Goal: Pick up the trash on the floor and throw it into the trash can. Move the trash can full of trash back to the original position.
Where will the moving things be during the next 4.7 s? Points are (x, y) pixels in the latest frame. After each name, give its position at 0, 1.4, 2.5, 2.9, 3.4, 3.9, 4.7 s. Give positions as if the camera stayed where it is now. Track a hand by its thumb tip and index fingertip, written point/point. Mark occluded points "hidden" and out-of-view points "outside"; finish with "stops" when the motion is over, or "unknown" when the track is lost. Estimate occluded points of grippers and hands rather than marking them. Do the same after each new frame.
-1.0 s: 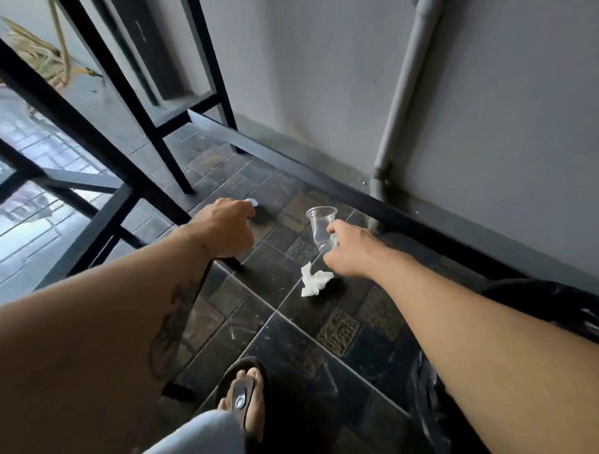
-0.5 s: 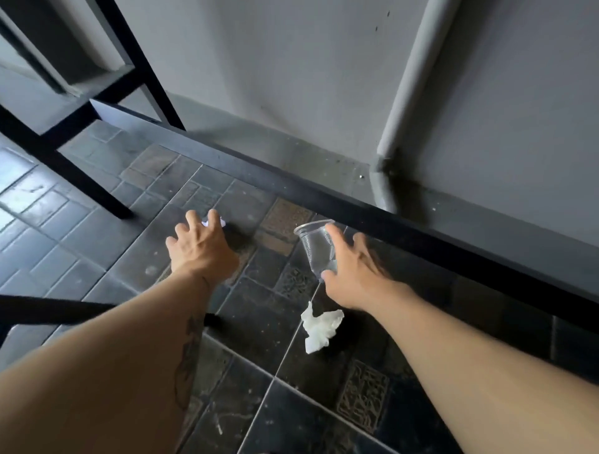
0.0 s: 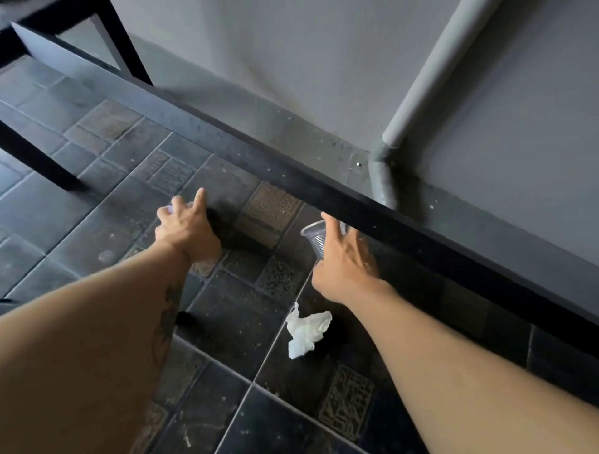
clear plastic cup: (321, 241) hidden outside outside hidden hidden hidden
crumpled white tissue: (306, 330) outside hidden hidden hidden hidden hidden
left hand: (210, 240)/(203, 197) outside outside outside unknown

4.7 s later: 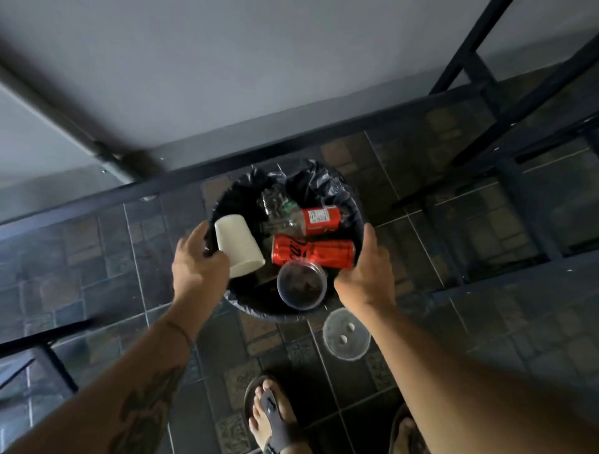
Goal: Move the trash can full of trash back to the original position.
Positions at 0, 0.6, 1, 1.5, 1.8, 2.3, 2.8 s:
clear plastic cup: (301, 285) outside hidden hidden hidden hidden outside
black-lined trash can with trash: (285, 242) outside hidden hidden hidden hidden outside
left hand: (218, 256)/(207, 222) outside/(395, 367) unknown
right hand: (346, 269)/(368, 221) outside unknown

